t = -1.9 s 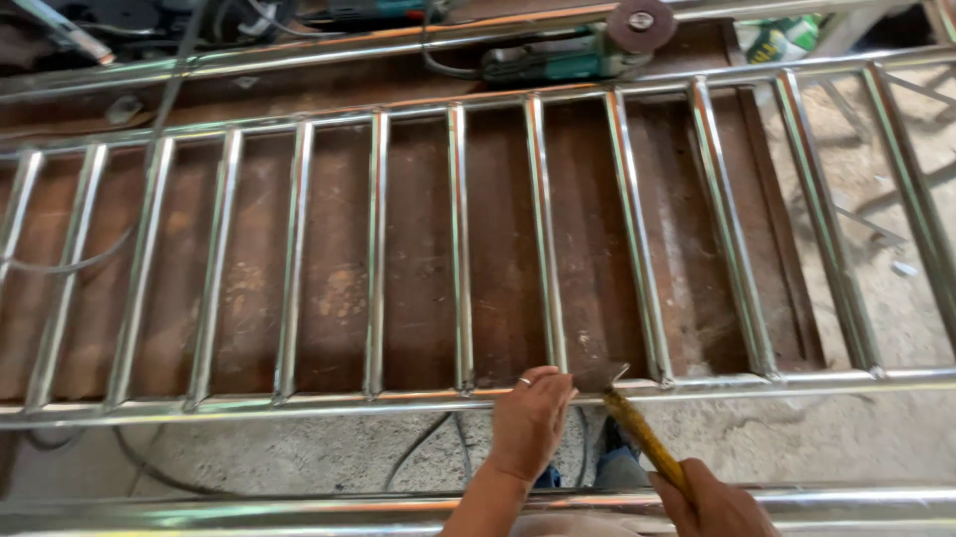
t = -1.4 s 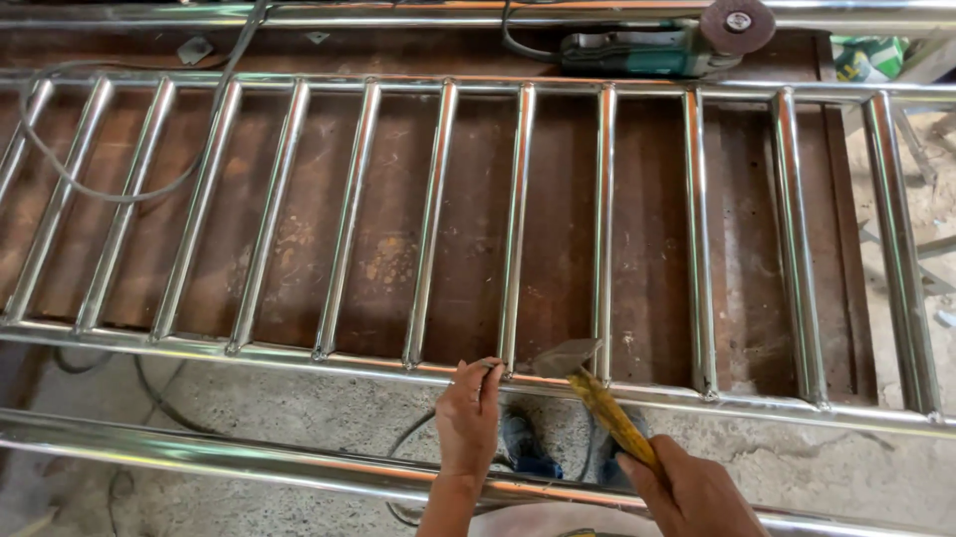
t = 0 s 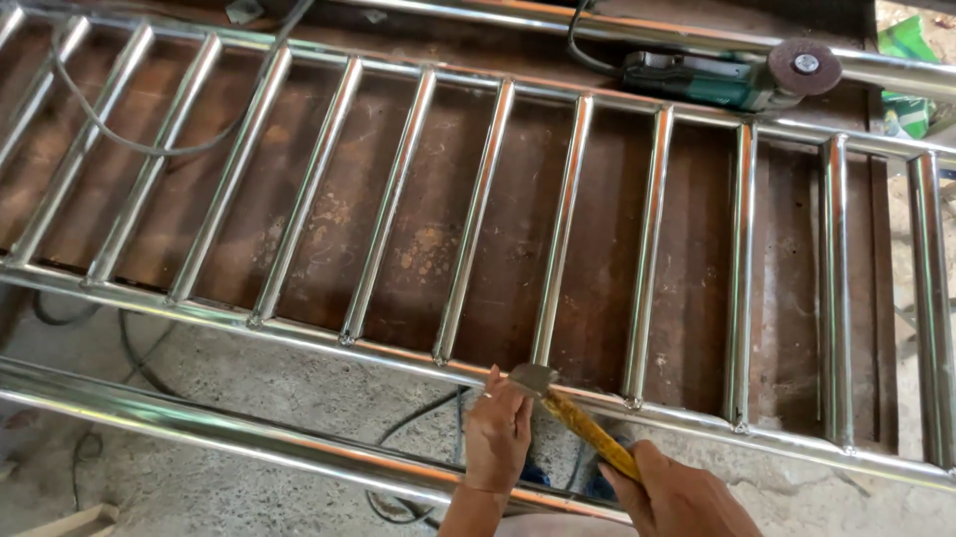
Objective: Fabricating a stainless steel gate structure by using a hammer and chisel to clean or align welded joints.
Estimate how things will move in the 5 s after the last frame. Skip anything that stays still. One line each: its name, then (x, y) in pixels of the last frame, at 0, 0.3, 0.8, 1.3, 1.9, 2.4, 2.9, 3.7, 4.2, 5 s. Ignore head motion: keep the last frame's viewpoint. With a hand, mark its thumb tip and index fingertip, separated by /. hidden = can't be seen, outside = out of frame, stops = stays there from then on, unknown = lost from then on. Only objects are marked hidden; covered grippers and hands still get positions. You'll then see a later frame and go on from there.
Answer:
yellow-handled hammer: (580, 422) (603, 412) (600, 422) (613, 423) (547, 412) (529, 418) (555, 415) (502, 406) (437, 386) (439, 385)
small metal chisel: hidden (515, 376) (483, 374) (450, 372) (461, 358) (472, 363) (482, 368) (354, 356) stops
left hand: (528, 396)/(536, 392) (528, 387)/(525, 377) (531, 393)/(531, 378) (464, 374)/(464, 368) (462, 364)/(465, 357) (472, 374)/(471, 373) (479, 380)/(480, 369) (362, 363)/(363, 357) stops
right hand: (614, 477)/(641, 484) (637, 476)/(662, 479) (633, 482)/(652, 481) (647, 480)/(664, 480) (561, 477)/(578, 486) (536, 484)/(553, 494) (560, 483)/(573, 493) (519, 467)/(541, 475) (450, 442)/(480, 463) (450, 442)/(474, 458)

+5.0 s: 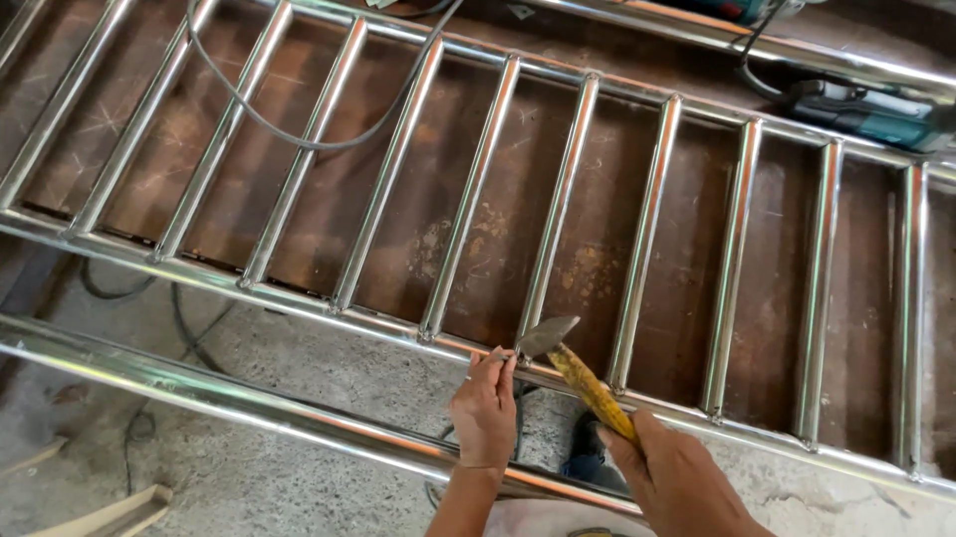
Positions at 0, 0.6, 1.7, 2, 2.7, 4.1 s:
yellow-handled hammer: (587, 386) (569, 389) (582, 402) (571, 421) (514, 402) (521, 408)
small metal chisel: (503, 355) hidden hidden (448, 333) hidden (462, 327)
left hand: (511, 360)/(509, 356) (515, 364)/(515, 356) (518, 366)/(517, 358) (445, 346)/(449, 341) (468, 349)/(465, 340) (464, 341)/(471, 331)
right hand: (607, 444)/(630, 461) (596, 449)/(628, 459) (604, 461)/(626, 469) (567, 488)/(576, 498) (509, 461)/(527, 486) (510, 467)/(526, 486)

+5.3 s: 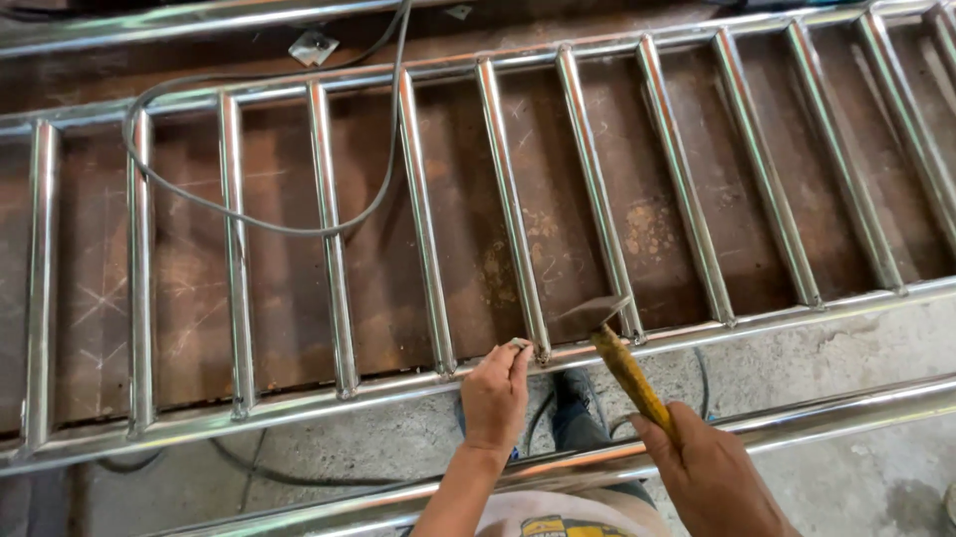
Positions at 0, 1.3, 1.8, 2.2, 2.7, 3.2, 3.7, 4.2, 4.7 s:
yellow-handled hammer: (629, 373) (511, 394) (548, 385) (516, 395) (508, 391) (518, 398) (540, 390) stops
small metal chisel: (520, 345) hidden (431, 363) hidden hidden hidden hidden (449, 365) (413, 365)
left hand: (525, 354)/(525, 349) (454, 380)/(452, 367) (437, 375)/(440, 367) (447, 379)/(443, 364) (448, 379)/(445, 381) (450, 381)/(446, 370) (452, 382)/(449, 372) (457, 371)/(452, 366) (471, 377)/(465, 368)
right hand: (644, 435)/(661, 451) (539, 443)/(569, 446) (571, 442)/(588, 438) (543, 442)/(564, 442) (543, 436)/(575, 436) (553, 446)/(579, 445) (568, 433)/(586, 427) (562, 424)/(580, 419) (572, 421)/(589, 413)

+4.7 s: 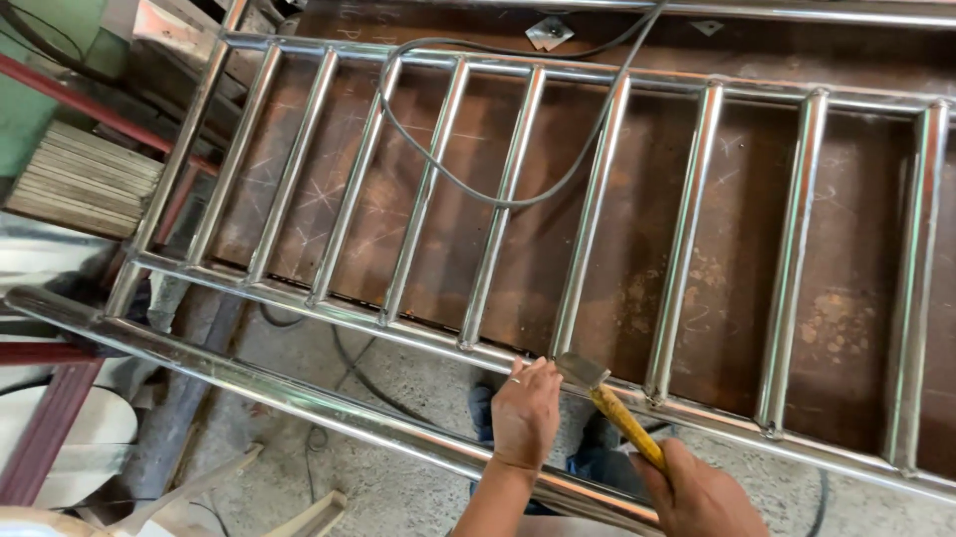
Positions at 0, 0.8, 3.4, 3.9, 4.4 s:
yellow-handled hammer: (623, 419) (528, 395) hidden hidden hidden
small metal chisel: (510, 345) (464, 325) (460, 328) (467, 330) (468, 352)
left hand: (557, 380)/(555, 367) (466, 333)/(468, 328) (462, 340)/(467, 329) (468, 343)/(476, 334) (460, 363)/(468, 356)
right hand: (642, 472)/(664, 474) (520, 452)/(538, 460) unknown

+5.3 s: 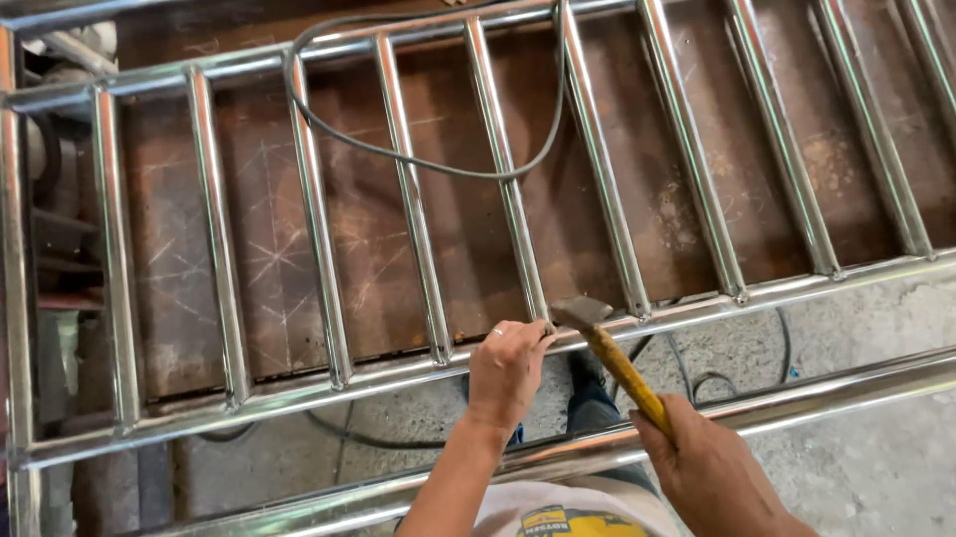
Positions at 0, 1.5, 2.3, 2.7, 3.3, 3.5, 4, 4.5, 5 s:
yellow-handled hammer: (620, 365) (473, 390) (364, 414) (332, 414) (333, 416) (322, 411) (339, 410) (330, 398) (285, 409)
small metal chisel: (547, 328) hidden (274, 417) (265, 409) (261, 409) (259, 409) (227, 407) (196, 404) (232, 389)
left hand: (549, 341)/(547, 333) (404, 382)/(404, 374) (286, 418)/(283, 413) (279, 419)/(278, 409) (279, 417)/(274, 408) (275, 412)/(278, 410) (298, 405)/(299, 410) (209, 414)/(212, 407) (240, 402)/(239, 400)
right hand: (642, 431)/(661, 429) (519, 448)/(534, 439) (402, 463)/(422, 463) (377, 456)/(401, 445) (376, 457)/(404, 452) (365, 453)/(393, 446) (378, 445)/(407, 444) (364, 459)/(376, 448) (302, 474)/(322, 474)

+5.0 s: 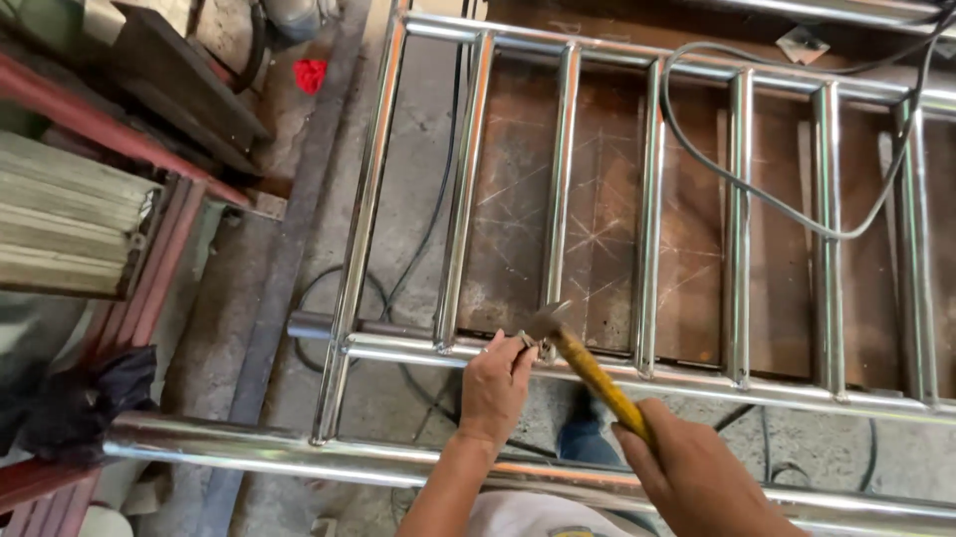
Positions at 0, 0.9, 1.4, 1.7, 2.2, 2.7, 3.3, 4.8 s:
yellow-handled hammer: (592, 374) (593, 386) (584, 378) (524, 374) (491, 380) (484, 381) (499, 380) (496, 387)
small metal chisel: (526, 340) hidden hidden (422, 351) hidden hidden hidden hidden
left hand: (533, 354)/(531, 353) (547, 363)/(544, 359) (468, 360)/(473, 348) (433, 359)/(434, 350) (436, 362)/(433, 351) (437, 364)/(435, 364) (437, 366)/(436, 353) (444, 365)/(442, 353)
right hand: (620, 443)/(634, 448) (624, 451)/(639, 453) (615, 448)/(626, 448) (554, 438)/(566, 441) (528, 435)/(544, 430) (523, 438)/(549, 440) stops

